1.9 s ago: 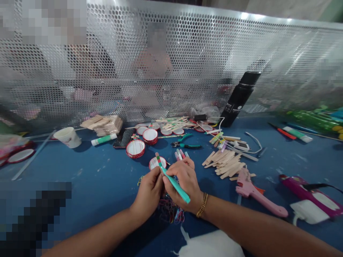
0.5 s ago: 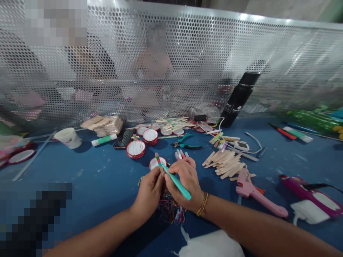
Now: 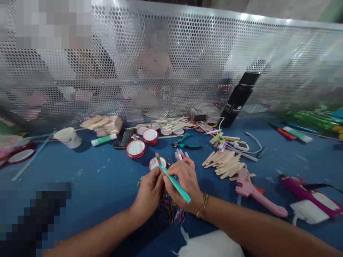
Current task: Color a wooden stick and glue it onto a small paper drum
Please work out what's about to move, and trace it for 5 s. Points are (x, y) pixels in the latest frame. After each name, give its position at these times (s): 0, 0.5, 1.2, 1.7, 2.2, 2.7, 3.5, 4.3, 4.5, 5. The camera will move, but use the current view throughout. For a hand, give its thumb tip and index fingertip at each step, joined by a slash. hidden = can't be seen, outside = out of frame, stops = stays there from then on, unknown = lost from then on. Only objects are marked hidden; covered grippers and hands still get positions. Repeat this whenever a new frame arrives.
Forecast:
teal marker pen: (177, 186) (177, 186) (182, 178) (188, 168) (188, 169) (186, 192) (198, 157) (199, 153) stops
wooden stick with colored stripes: (160, 163) (160, 164) (159, 163) (168, 162) (171, 164) (160, 192) (181, 155) (184, 151) stops
pile of colorful rubber bands: (170, 210) (170, 210) (170, 210) (170, 210) (170, 210) (170, 210) (162, 192) (175, 171) (178, 166) (165, 173)
left hand: (167, 173)/(164, 183) (167, 173)/(165, 182) (166, 170)/(166, 181) (162, 166)/(166, 165) (144, 157)/(147, 154) (137, 153)/(138, 150) (188, 238)/(204, 226) (179, 177)/(186, 173) (179, 174)/(187, 170) (185, 217)/(205, 203)
right hand: (167, 175)/(167, 176) (167, 175)/(167, 177) (171, 167)/(168, 166) (171, 164)/(176, 156) (172, 165)/(178, 157) (162, 188)/(173, 178) (184, 151)/(192, 145) (186, 148)/(193, 142) stops

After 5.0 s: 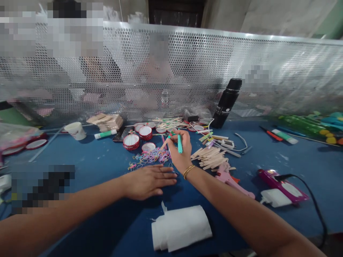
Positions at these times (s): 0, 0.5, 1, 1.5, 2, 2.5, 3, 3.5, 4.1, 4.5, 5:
teal marker pen: (180, 143) (175, 147) (171, 150) (173, 149) (173, 149) (172, 148) (173, 147) (173, 152) (166, 158) stops
wooden stick with colored stripes: (167, 141) (162, 145) (159, 147) (161, 144) (162, 145) (160, 143) (159, 146) stops
pile of colorful rubber bands: (151, 158) (149, 155) (147, 159) (156, 155) (160, 154) (148, 154) stops
left hand: (164, 193)/(181, 183) (164, 180)/(177, 172) (121, 203)/(139, 184) (146, 164)/(155, 163) (161, 160)/(163, 162) (149, 159)/(151, 159) (166, 152)/(165, 158) (161, 150)/(162, 157) (163, 152)/(163, 159) stops
right hand: (170, 139)/(175, 134) (163, 144)/(168, 138) (159, 148)/(165, 141) (160, 147)/(166, 140) (162, 146)/(168, 140) (159, 147)/(165, 140) (161, 146)/(167, 139) (168, 146)/(164, 142) (160, 152)/(160, 150) stops

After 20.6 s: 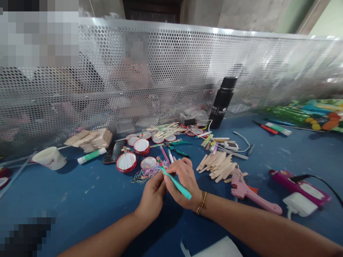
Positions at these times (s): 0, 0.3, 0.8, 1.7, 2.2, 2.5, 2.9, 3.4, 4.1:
teal marker pen: (177, 184) (179, 184) (178, 183) (178, 184) (180, 175) (179, 174) (180, 172) (175, 167) (156, 179)
wooden stick with colored stripes: (161, 168) (162, 168) (161, 167) (161, 168) (159, 169) (163, 170) (162, 169) (148, 168) (134, 174)
left hand: (173, 178)/(177, 176) (172, 177)/(175, 177) (172, 178)/(175, 179) (172, 177)/(173, 181) (168, 174)/(167, 184) (172, 177)/(175, 180) (172, 176)/(171, 183) (159, 172)/(160, 181) (147, 181)/(151, 190)
right hand: (167, 176)/(167, 176) (169, 174)/(169, 175) (168, 175)/(169, 175) (168, 175)/(168, 175) (170, 166)/(167, 165) (166, 172)/(169, 167) (171, 167)/(171, 160) (170, 166)/(170, 157) (159, 181)/(153, 170)

